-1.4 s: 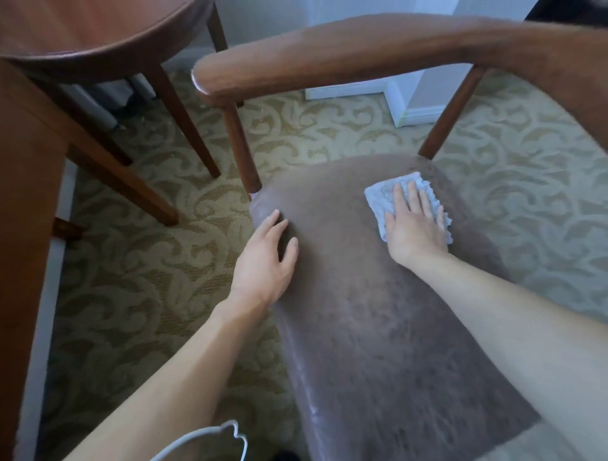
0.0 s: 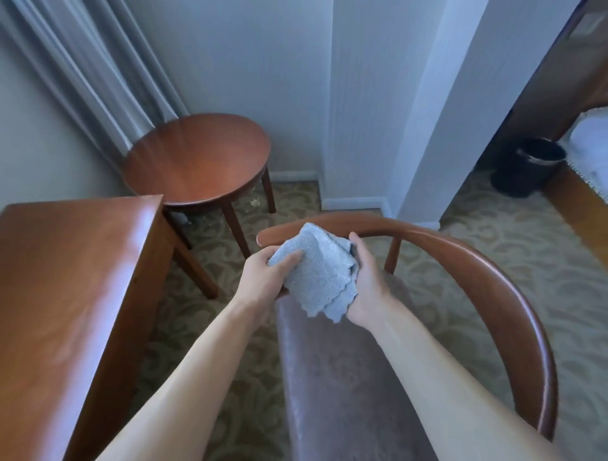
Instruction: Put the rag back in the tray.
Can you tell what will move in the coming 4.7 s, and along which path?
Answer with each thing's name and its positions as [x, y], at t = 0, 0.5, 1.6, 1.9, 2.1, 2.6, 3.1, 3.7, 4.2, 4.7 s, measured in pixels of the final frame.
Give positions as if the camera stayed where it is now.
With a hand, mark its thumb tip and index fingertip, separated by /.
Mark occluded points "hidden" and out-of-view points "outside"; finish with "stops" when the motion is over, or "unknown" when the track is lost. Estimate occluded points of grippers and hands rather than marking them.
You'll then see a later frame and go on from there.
light grey folded rag: [317, 271] [145, 182] hidden hidden hidden hidden hidden hidden hidden hidden
left hand: [302, 252]/[302, 256] [49, 161]/[90, 180] unknown
right hand: [345, 236]/[316, 249] [152, 148]/[155, 146] unknown

